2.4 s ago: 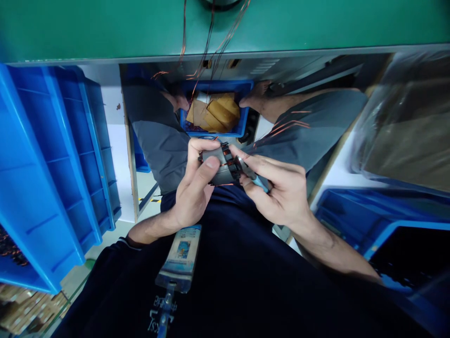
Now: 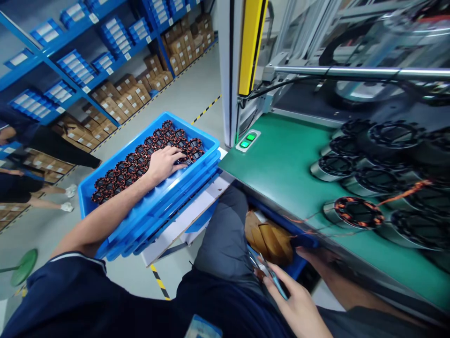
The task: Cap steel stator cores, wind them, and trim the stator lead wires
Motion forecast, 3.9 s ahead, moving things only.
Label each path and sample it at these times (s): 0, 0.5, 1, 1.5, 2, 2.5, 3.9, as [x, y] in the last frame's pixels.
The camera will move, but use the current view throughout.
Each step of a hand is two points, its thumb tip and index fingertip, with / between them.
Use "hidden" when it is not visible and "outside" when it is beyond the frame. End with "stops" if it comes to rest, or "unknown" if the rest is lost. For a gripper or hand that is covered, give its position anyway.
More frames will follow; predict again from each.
copper-wound stator: [354, 214] [354, 214] [341, 237] [317, 308] [316, 265] hidden hidden
blue-handled wire cutters: [268, 271] [284, 296] outside outside [398, 334] [341, 334] [284, 246]
left hand: [188, 165]/[185, 158] [315, 218]/[311, 164] [388, 284]/[377, 239] outside/[346, 310] [328, 276]/[303, 265] unknown
right hand: [262, 277]/[256, 262] [276, 293]/[269, 275] [355, 337]/[332, 309] [355, 314]/[364, 328] [353, 319]/[355, 298] [325, 323]/[312, 293] [275, 233]/[273, 237]

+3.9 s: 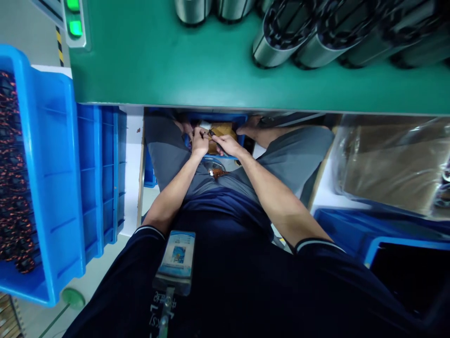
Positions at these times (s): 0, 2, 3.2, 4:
copper-wound stator: hidden [214, 167] [224, 176] [194, 171]
blue-handled wire cutters: [218, 142] [245, 182] [253, 182] [238, 166]
right hand: [208, 137]/[209, 141] [239, 178]/[224, 157] [242, 180]/[225, 156] [229, 167]/[220, 150]

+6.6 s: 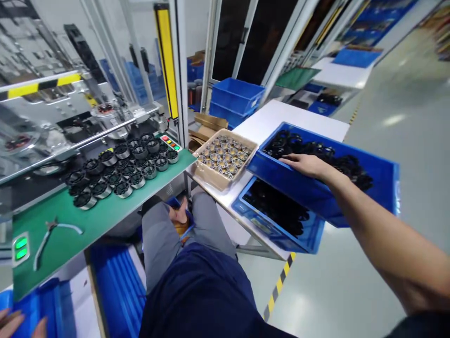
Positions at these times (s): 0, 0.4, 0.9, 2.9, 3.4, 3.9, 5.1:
steel stator core: hidden hidden [230, 170] hidden [193, 210] hidden [167, 209]
steel stator core: hidden hidden hidden hidden [196, 225] hidden [186, 222]
black plastic end cap: hidden hidden [282, 159] [197, 207] [201, 207] [198, 211] [174, 209]
black plastic end cap: hidden hidden hidden [210, 220] [213, 220] [207, 222] [194, 216]
right hand: [278, 166]/[281, 161] [282, 167]/[280, 162] [278, 166]/[272, 154] [195, 227]/[197, 201] [198, 226]/[202, 199] [195, 225]/[197, 200] [192, 232]/[195, 207]

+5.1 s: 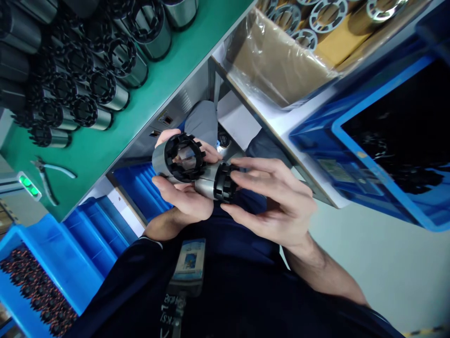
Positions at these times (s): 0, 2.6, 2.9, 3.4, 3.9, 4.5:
steel stator core: [171, 157] [230, 169] [235, 170] [247, 173] [243, 176] [243, 176]
steel stator core: [208, 180] [230, 194] [234, 199] [245, 204] [242, 207] [241, 204]
black plastic end cap: hidden hidden hidden hidden [367, 139] [350, 124]
black plastic end cap: hidden [364, 135] [382, 139] [438, 139] hidden hidden
left hand: [223, 146]/[253, 150] [219, 159]/[240, 172] [236, 157]/[243, 177] [254, 165]/[256, 166] [252, 167]/[254, 167] [249, 169]/[251, 166]
right hand: [219, 205]/[234, 171] [344, 142]/[346, 133] [362, 148]/[365, 137] [404, 131]/[398, 118] [342, 144]/[343, 144] [331, 134]/[337, 128]

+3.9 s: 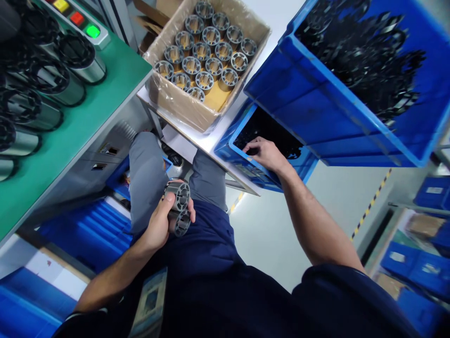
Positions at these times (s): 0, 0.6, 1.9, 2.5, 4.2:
steel stator core: [176, 195] [175, 195] [154, 201] [150, 204] [120, 188]
steel stator core: [180, 223] [178, 221] hidden hidden [147, 215]
black plastic end cap: [252, 150] [243, 142] [166, 201] [165, 204] [132, 183]
black plastic end cap: hidden hidden [184, 210] [188, 211] [179, 201]
left hand: [176, 187]/[187, 184] [174, 190]/[184, 185] [164, 234]/[153, 180] [165, 235]/[150, 184] [62, 214]/[135, 177]
right hand: [243, 155]/[243, 155] [236, 149]/[238, 145] [167, 225]/[160, 192] [167, 224]/[158, 203] [174, 225]/[178, 211]

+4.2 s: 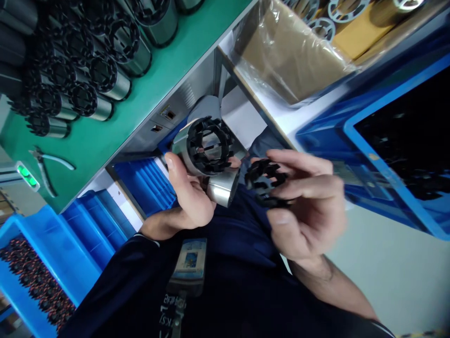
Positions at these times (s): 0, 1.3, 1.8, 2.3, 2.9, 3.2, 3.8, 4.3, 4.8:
blue-handled wire cutters: [46, 164] [46, 164] [46, 164] [46, 164] [46, 164] [46, 164] [46, 164] [66, 170] [65, 195]
steel stator core: [195, 147] [169, 149] [186, 162] [125, 150] [88, 143] [89, 138] [54, 156] stops
steel stator core: [223, 187] [204, 179] [210, 186] hidden hidden hidden hidden hidden hidden
black plastic end cap: [210, 146] [181, 146] [209, 162] [130, 147] [87, 139] [86, 135] [49, 154] stops
black plastic end cap: [267, 182] [226, 182] [230, 183] hidden hidden hidden hidden hidden hidden
left hand: [148, 159]/[214, 139] [110, 164]/[190, 123] [157, 172]/[221, 139] unknown
right hand: [253, 209]/[261, 195] [215, 200]/[235, 166] [217, 204]/[240, 175] [199, 198]/[189, 173] [204, 213]/[189, 199] [205, 221]/[193, 204] [202, 238]/[185, 216] [190, 199]/[175, 185] [101, 199]/[95, 183]

